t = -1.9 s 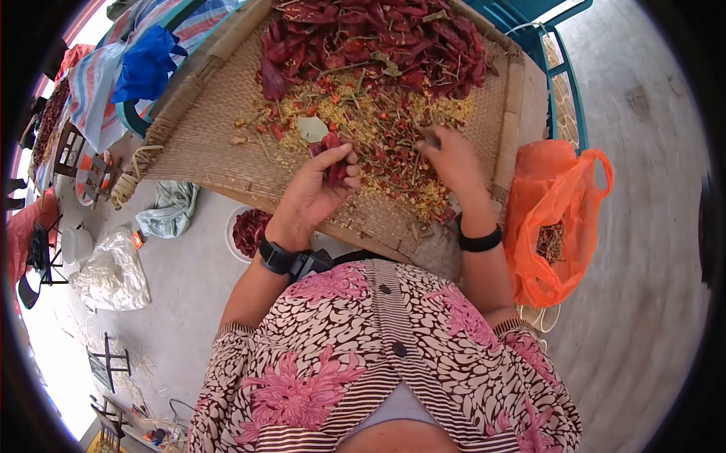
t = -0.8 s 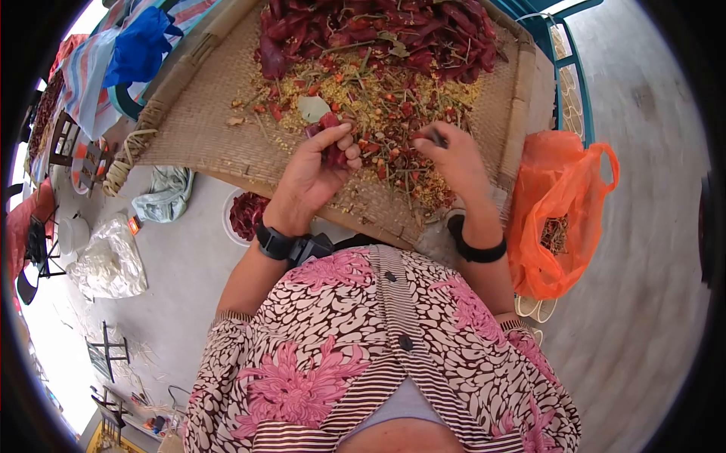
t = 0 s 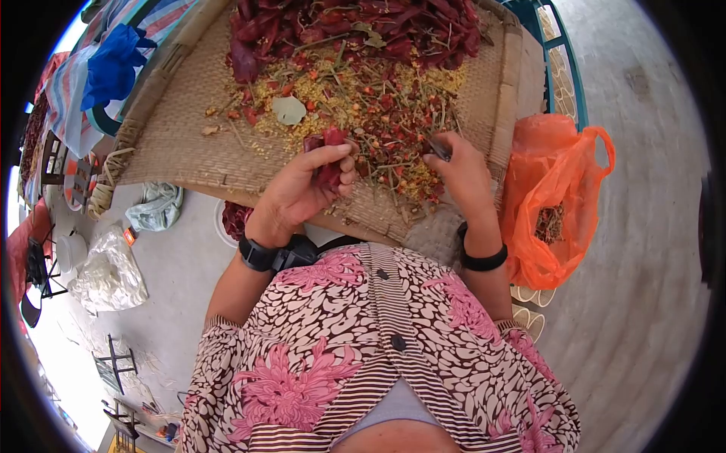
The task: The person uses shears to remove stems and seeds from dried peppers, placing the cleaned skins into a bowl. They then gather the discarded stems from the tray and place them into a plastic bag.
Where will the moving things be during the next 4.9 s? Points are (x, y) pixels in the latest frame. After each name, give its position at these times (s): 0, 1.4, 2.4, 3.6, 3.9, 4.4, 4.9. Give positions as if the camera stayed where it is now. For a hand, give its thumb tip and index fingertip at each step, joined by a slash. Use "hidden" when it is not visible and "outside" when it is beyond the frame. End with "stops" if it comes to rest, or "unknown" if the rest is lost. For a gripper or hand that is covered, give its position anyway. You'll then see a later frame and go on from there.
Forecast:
small blue-handled shears: (439, 149) (453, 156) (456, 140) (476, 131) (458, 181) (473, 161) (426, 130)
right hand: (433, 151)/(441, 144) (447, 160)/(451, 154) (450, 150)/(459, 134) (472, 141)/(473, 123) (458, 191)/(461, 177) (459, 160)/(462, 148) (419, 138)/(418, 123)

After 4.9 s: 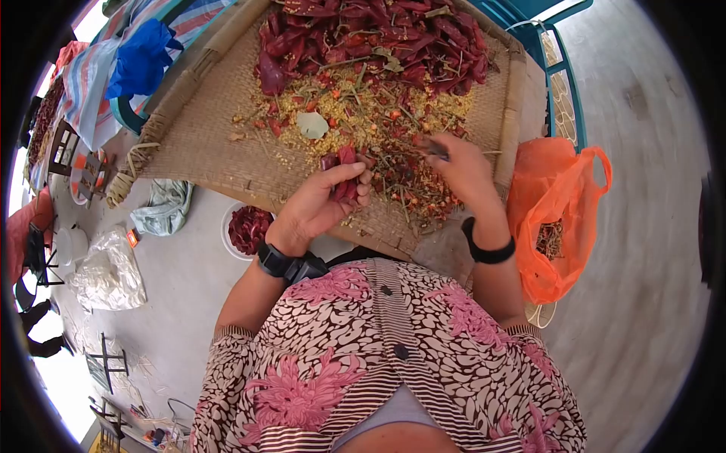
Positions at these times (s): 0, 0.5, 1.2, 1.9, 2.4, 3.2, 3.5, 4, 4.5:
small blue-handled shears: (438, 151) (473, 163) (415, 167) (407, 171) (406, 178) (385, 190) (405, 176) (395, 183) (349, 125)
bunch of dried red peppers: (343, 173) (344, 173) (351, 181) (352, 179) (352, 172) (350, 169) (349, 172) (328, 175) (277, 179)
left hand: (358, 164)/(368, 164) (358, 165)/(367, 164) (368, 173)/(379, 166) (367, 177)/(371, 174) (369, 176)/(373, 167) (364, 175)/(368, 173) (364, 179)/(366, 175) (340, 179)/(351, 178) (297, 176)/(297, 159)
right hand: (432, 158)/(431, 143) (460, 160)/(451, 154) (393, 164)/(387, 155) (385, 171)/(386, 168) (386, 173)/(391, 162) (379, 191)/(380, 174) (384, 173)/(383, 172) (385, 172)/(376, 173) (345, 130)/(347, 121)

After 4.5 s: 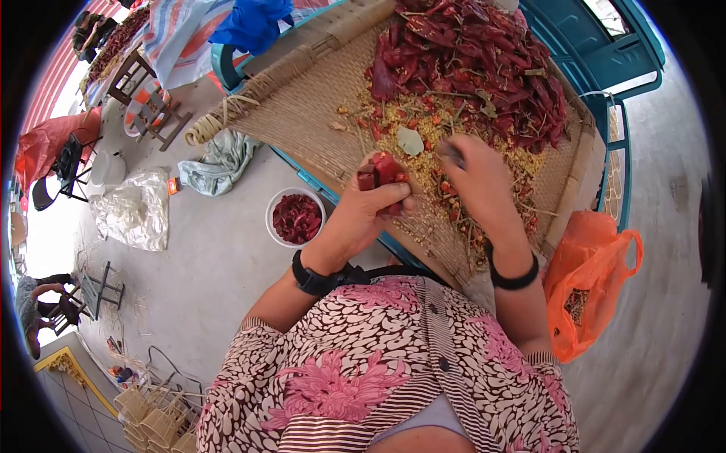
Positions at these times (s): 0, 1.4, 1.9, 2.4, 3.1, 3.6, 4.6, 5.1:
small blue-handled shears: (453, 154) (420, 135) (433, 134) (434, 141) (423, 158) (445, 167) (393, 101) (467, 156)
bunch of dried red peppers: (383, 180) (354, 142) (354, 146) (363, 147) (356, 154) (254, 212) hidden hidden
large dark red dried pepper: (383, 80) (383, 80) (383, 80) (383, 80) (383, 80) (383, 80) (381, 82) (420, 150)
left hand: (404, 184)/(406, 169) (375, 140)/(375, 129) (368, 137)/(373, 130) (380, 144)/(385, 138) (358, 137)/(373, 136) (267, 211)/(266, 206) (327, 246)/(332, 230) (416, 166)/(425, 111)
right hand: (449, 158)/(451, 150) (394, 141)/(399, 146) (406, 135)/(407, 135) (413, 139)/(416, 139) (389, 149)/(394, 133) (416, 158)/(416, 149) (387, 107)/(402, 104) (443, 153)/(457, 149)

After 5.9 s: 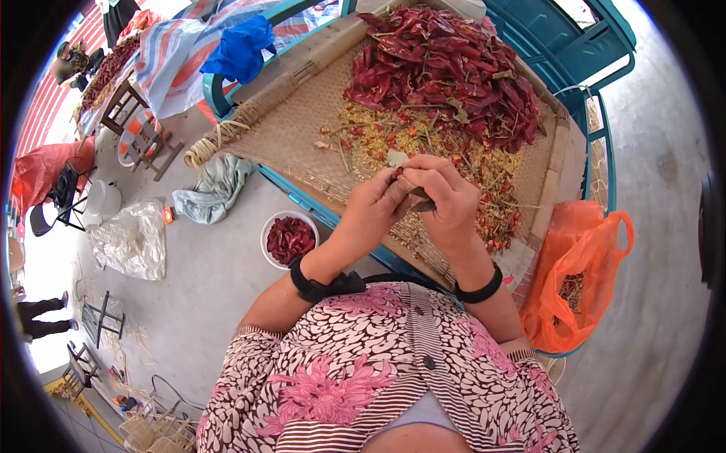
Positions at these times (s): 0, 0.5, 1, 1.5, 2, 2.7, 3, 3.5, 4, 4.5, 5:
small blue-handled shears: (422, 199) (447, 181) (463, 174) (381, 134) (445, 152) (469, 183) (498, 204) (466, 156) (492, 194) (476, 190) (436, 140)
large dark red dried pepper: (399, 181) (407, 184) (409, 209) (380, 194) (373, 191) (366, 184) (369, 184) (370, 178) (367, 173) (395, 183) (396, 181)
left hand: (407, 183)/(414, 178) (408, 187)/(424, 186) (413, 212)/(423, 220) (398, 205)/(392, 189) (390, 200)/(386, 187) (385, 188)/(380, 183) (389, 187)/(382, 183) (391, 178)/(381, 178) (390, 174)/(380, 172) (418, 183)/(409, 175) (416, 184)/(405, 178)
right hand: (411, 178)/(410, 172) (435, 163)/(425, 168) (471, 143)/(458, 151) (378, 137)/(381, 131) (433, 157)/(440, 157) (469, 191)/(469, 173) (495, 212)/(497, 199) (473, 165)/(470, 151) (488, 178)/(482, 178) (469, 192)/(473, 186) (435, 147)/(442, 143)

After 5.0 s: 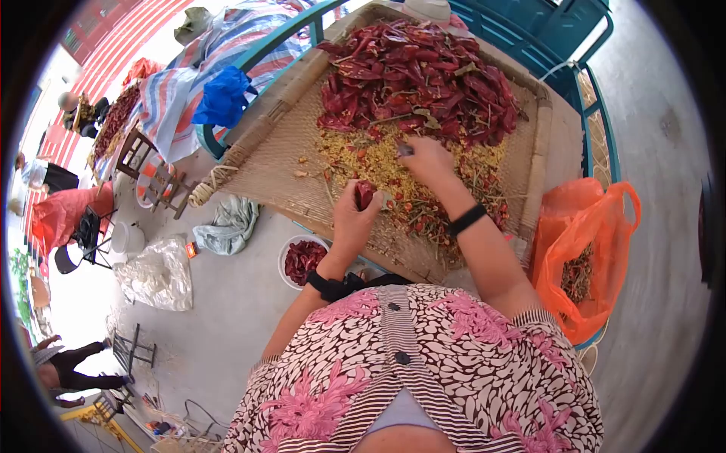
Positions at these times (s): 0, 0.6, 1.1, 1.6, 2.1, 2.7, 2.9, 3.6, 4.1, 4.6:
small blue-handled shears: (405, 149) (411, 174) (394, 190) (409, 189) (390, 194) (410, 185) (418, 181) (405, 139) (403, 175) (398, 192)
large dark red dried pepper: (364, 195) (359, 192) (361, 195) (363, 196) (361, 191) (356, 201) (359, 202) (356, 198) (351, 194) (347, 194)
left hand: (382, 194)/(372, 190) (378, 190)/(371, 178) (380, 195)/(379, 195) (382, 198)/(382, 195) (380, 196)/(380, 196) (374, 201)/(376, 199) (378, 210)/(379, 205) (378, 203)/(375, 199) (368, 187)/(370, 173) (361, 187)/(364, 185)
right hand: (404, 156)/(412, 151) (399, 185)/(402, 168) (391, 195)/(389, 176) (399, 200)/(393, 181) (393, 201)/(386, 182) (394, 189)/(395, 172) (402, 181)/(406, 165) (401, 145)/(408, 136) (384, 169)/(382, 171) (382, 182)/(381, 183)

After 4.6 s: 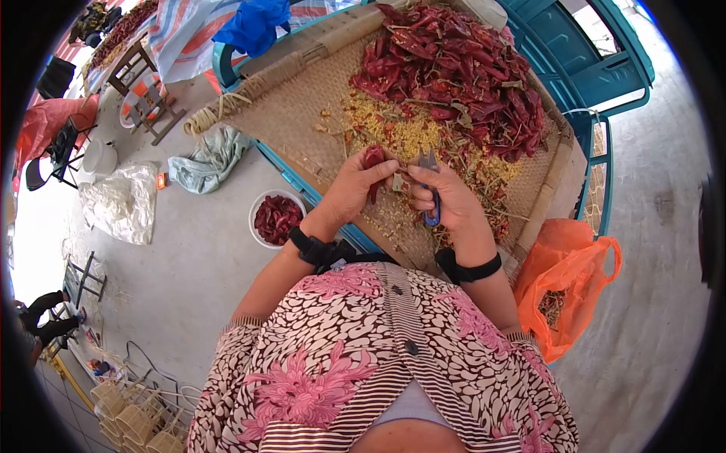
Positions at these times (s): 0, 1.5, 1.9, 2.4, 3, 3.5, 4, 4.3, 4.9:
small blue-handled shears: (429, 181) (446, 135) (428, 153) (427, 145) (440, 134) (411, 115) (448, 151) (443, 163) (432, 172)
large dark red dried pepper: (373, 165) (362, 166) (346, 166) (354, 167) (365, 171) (354, 169) (361, 168) (361, 166) (374, 187)
small dried red pepper with stem: hidden hidden hidden hidden hidden hidden (400, 134) (400, 157) (399, 199)
left hand: (392, 163)/(393, 162) (378, 159)/(381, 151) (355, 154)/(364, 144) (362, 152)/(372, 146) (371, 149)/(386, 149) (366, 151)/(373, 144) (383, 159)/(387, 142) (386, 159)/(381, 132) (394, 181)/(412, 177)
right hand: (416, 166)/(412, 165) (436, 143)/(434, 133) (418, 160)/(426, 150) (415, 146)/(418, 146) (426, 139)/(433, 125) (413, 123)/(410, 108) (428, 153)/(429, 140) (422, 161)/(423, 149) (416, 179)/(411, 178)

